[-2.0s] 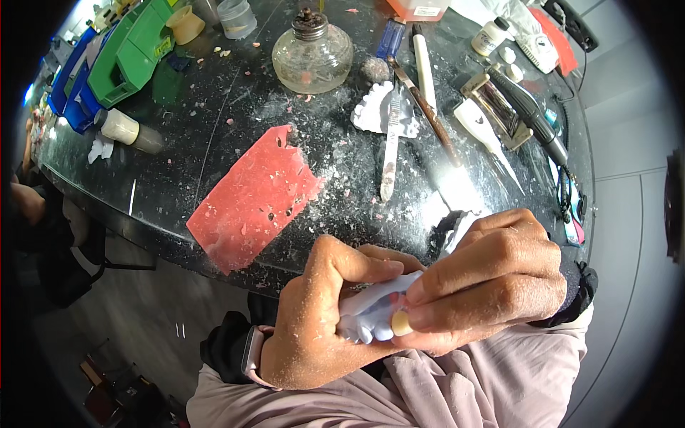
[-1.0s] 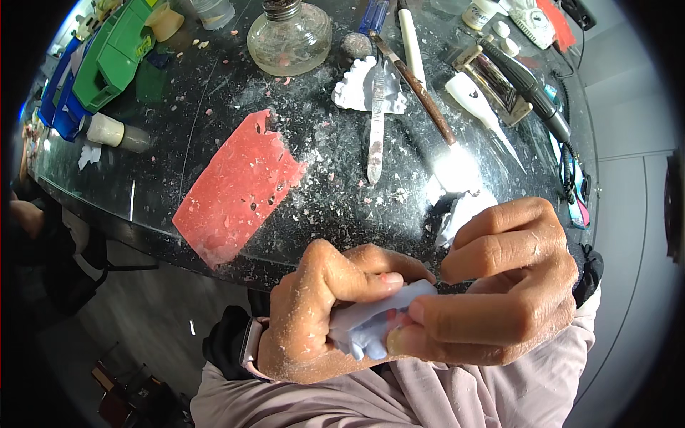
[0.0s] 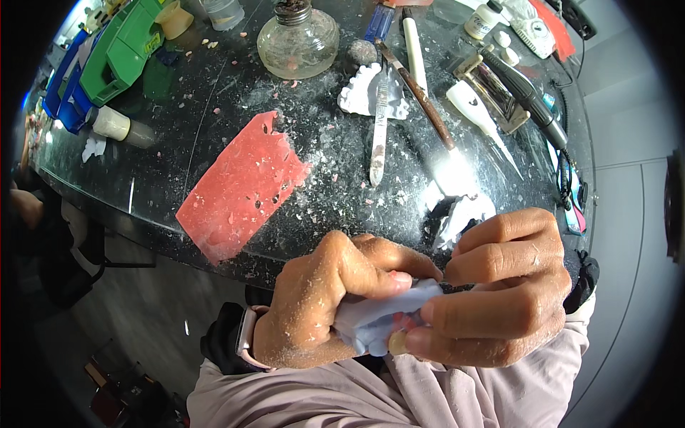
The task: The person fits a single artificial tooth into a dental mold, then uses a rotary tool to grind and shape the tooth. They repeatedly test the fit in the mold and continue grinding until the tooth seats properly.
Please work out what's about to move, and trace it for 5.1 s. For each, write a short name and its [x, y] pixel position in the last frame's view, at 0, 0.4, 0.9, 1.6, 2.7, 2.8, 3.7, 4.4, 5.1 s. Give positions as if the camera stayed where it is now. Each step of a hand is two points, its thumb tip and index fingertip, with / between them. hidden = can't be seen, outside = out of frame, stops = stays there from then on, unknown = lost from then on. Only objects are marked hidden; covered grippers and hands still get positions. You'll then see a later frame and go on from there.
pale blue dental mold: [382, 319] [388, 319] [390, 321] [382, 315] [380, 297] [381, 297] [385, 296] [387, 323] [393, 326]
artificial tooth: [397, 342] [402, 343] [406, 346] [396, 344] [395, 323] [397, 322] [403, 317] [397, 351] [402, 352]
left hand: [417, 325]/[390, 273] [417, 327]/[394, 278] [421, 331]/[402, 286] [415, 324]/[400, 283] [420, 323]/[403, 267] [419, 325]/[403, 265] [419, 281]/[394, 256] [407, 341]/[418, 293] [407, 324]/[386, 288]
right hand: [404, 321]/[405, 344] [408, 316]/[413, 332] [412, 325]/[415, 346] [403, 330]/[436, 333] [396, 312]/[410, 315] [387, 325]/[403, 339] [393, 312]/[419, 311] [405, 328]/[425, 337] [405, 329]/[442, 337]

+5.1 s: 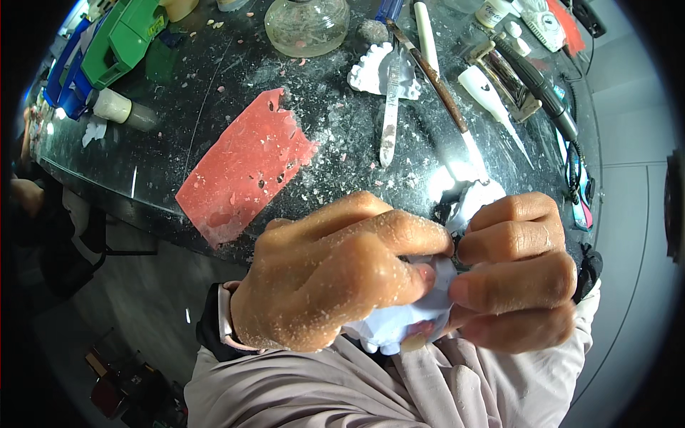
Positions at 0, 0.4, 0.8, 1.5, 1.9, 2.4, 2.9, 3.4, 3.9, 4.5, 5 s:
pale blue dental mold: [405, 315] [397, 314] [393, 310] [391, 309] [393, 302] [399, 293] [403, 290] [402, 289] [406, 283] [389, 236] [405, 222]
artificial tooth: [413, 343] [396, 344] [393, 339] [400, 336] [405, 328] [413, 323] [418, 321] [418, 318] [424, 309] [420, 240] [425, 208]
left hand: [418, 314]/[400, 273] [413, 326]/[399, 276] [419, 314]/[398, 270] [395, 317]/[393, 266] [391, 323]/[410, 244] [409, 318]/[412, 241] [421, 310]/[425, 249] [429, 303]/[424, 233] [451, 253]/[411, 244] [445, 276]/[404, 206] [475, 283]/[424, 176]
right hand: [417, 319]/[458, 328] [392, 309]/[485, 281] [405, 318]/[476, 275] [410, 310]/[431, 281] [385, 310]/[413, 317] [393, 302]/[410, 323] [437, 302]/[434, 302] [399, 302]/[425, 309] [404, 304]/[432, 298] [409, 259]/[428, 215] [445, 251]/[438, 196]

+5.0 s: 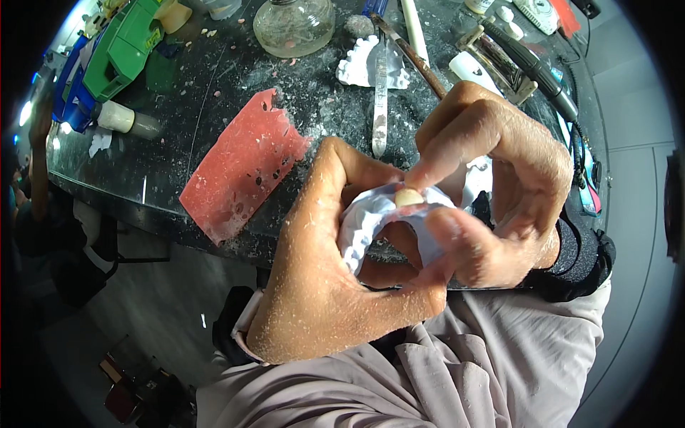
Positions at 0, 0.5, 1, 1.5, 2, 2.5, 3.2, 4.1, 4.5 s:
pale blue dental mold: [391, 214] [386, 256] [410, 298] [414, 304] [414, 300] [416, 295] [380, 226] [383, 215] [381, 216]
artificial tooth: [408, 198] [407, 273] [415, 332] [415, 340] [415, 338] [422, 331] [389, 202] [389, 193] [392, 189]
left hand: [471, 276]/[408, 165] [444, 243]/[359, 203] [417, 304]/[415, 259] [412, 300]/[414, 263] [412, 292]/[413, 265] [414, 284]/[417, 269] [444, 291]/[377, 160] [445, 274]/[362, 141] [449, 289]/[363, 130]
right hand: [431, 242]/[422, 185] [403, 294]/[431, 238] [402, 312]/[414, 346] [396, 317]/[411, 353] [394, 316]/[408, 347] [405, 303]/[417, 338] [441, 215]/[406, 182] [427, 195]/[399, 181] [434, 202]/[408, 175]

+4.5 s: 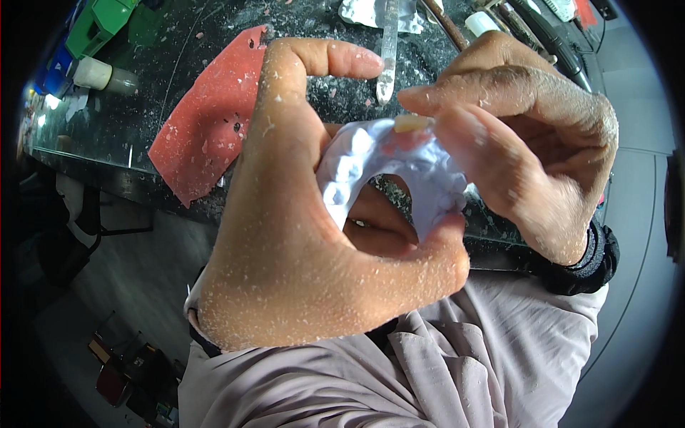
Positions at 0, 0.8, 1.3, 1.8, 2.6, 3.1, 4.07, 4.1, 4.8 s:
pale blue dental mold: [391, 163] [403, 237] [411, 253] [306, 86] [294, 106] stops
artificial tooth: [412, 124] [429, 267] [420, 295] hidden hidden hidden hidden hidden [520, 233]
black rotary tool: [552, 45] [552, 45] [552, 45] [552, 45] [552, 45] [552, 45] hidden hidden [571, 209]
left hand: [478, 258]/[379, 51] [470, 243]/[411, 122] [451, 235]/[356, 99] [351, 102]/[288, 28] [289, 93]/[255, 17] [358, 307]/[357, 288] [499, 205]/[494, 128] [502, 201]/[496, 121] [506, 243]/[523, 178]
right hand: [470, 139]/[430, 113] [397, 254]/[437, 263] [415, 250]/[420, 309] [419, 122]/[423, 99] [398, 259]/[383, 244] [387, 301]/[377, 289] [519, 30]/outside [515, 31]/outside [501, 310]/[565, 188]

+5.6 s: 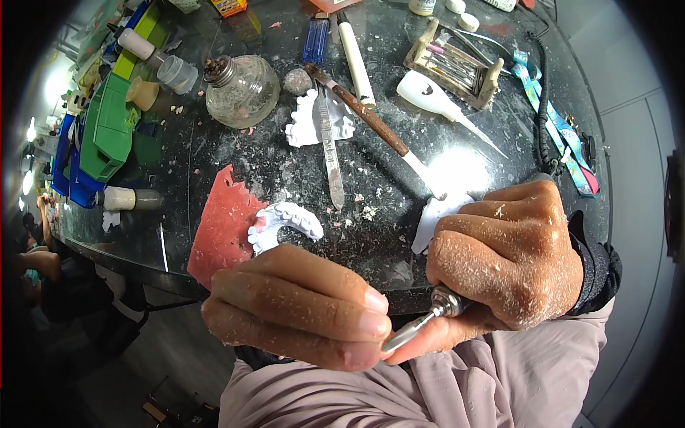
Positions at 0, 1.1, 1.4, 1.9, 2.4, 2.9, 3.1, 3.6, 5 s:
artificial tooth: [380, 351] [375, 341] [386, 322] hidden hidden hidden [377, 323] [371, 388] [371, 389]
black rotary tool: [466, 291] [491, 304] [516, 307] [489, 278] [469, 260] [459, 261] [489, 273] [450, 345] [440, 357]
left hand: [360, 329]/[349, 336] [376, 320]/[341, 357] [372, 333]/[362, 339] [379, 303]/[370, 303] [375, 298]/[367, 307] [383, 288]/[378, 300] [385, 326]/[361, 346] [353, 397]/[332, 399] [348, 390]/[316, 387]
right hand: [399, 353]/[462, 274] [393, 361]/[458, 295] [413, 332]/[411, 310] [417, 300]/[410, 270] [446, 268]/[413, 238] [436, 272]/[423, 245] [411, 331]/[449, 269] [386, 385]/[449, 322] [385, 384]/[448, 320]

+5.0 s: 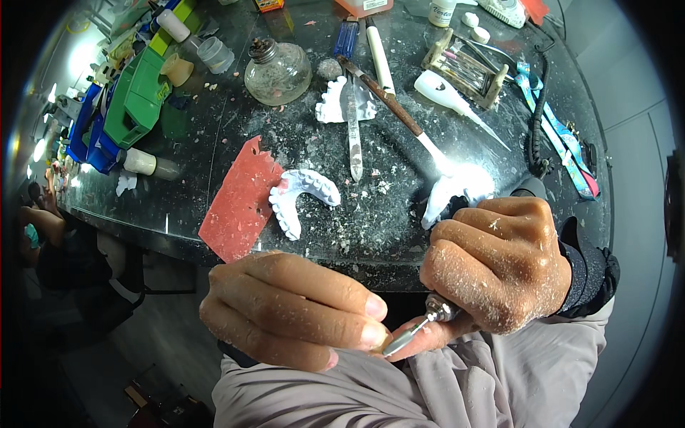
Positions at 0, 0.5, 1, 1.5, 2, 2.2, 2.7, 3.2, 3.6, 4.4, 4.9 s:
pale blue dental mold: [299, 193] [299, 193] [299, 193] [299, 193] [299, 193] [299, 193] [299, 193] [299, 193] [299, 193] [314, 199] [358, 268]
artificial tooth: [380, 348] [379, 347] [380, 351] [380, 350] [384, 341] [373, 324] [330, 287] hidden hidden [368, 270] [381, 298]
black rotary tool: [455, 299] [452, 298] [453, 296] [452, 296] [455, 288] [484, 235] [440, 5] [483, 62] stops
left hand: [355, 349]/[322, 342] [356, 345]/[320, 342] [350, 347]/[318, 344] [351, 348]/[313, 341] [351, 345]/[319, 336] [360, 341]/[336, 333] [346, 301]/[315, 280] [365, 349]/[339, 319] [369, 363]/[361, 342] [309, 211]/[287, 194] [368, 290]/[336, 257]
right hand: [392, 351]/[459, 277] [388, 349]/[455, 275] [391, 355]/[458, 271] [390, 348]/[453, 269] [394, 342]/[456, 262] [424, 329]/[467, 200] [453, 24]/[460, 11] [406, 332]/[342, 345] [409, 340]/[372, 344] [388, 265]/[369, 249] [382, 300]/[372, 303]

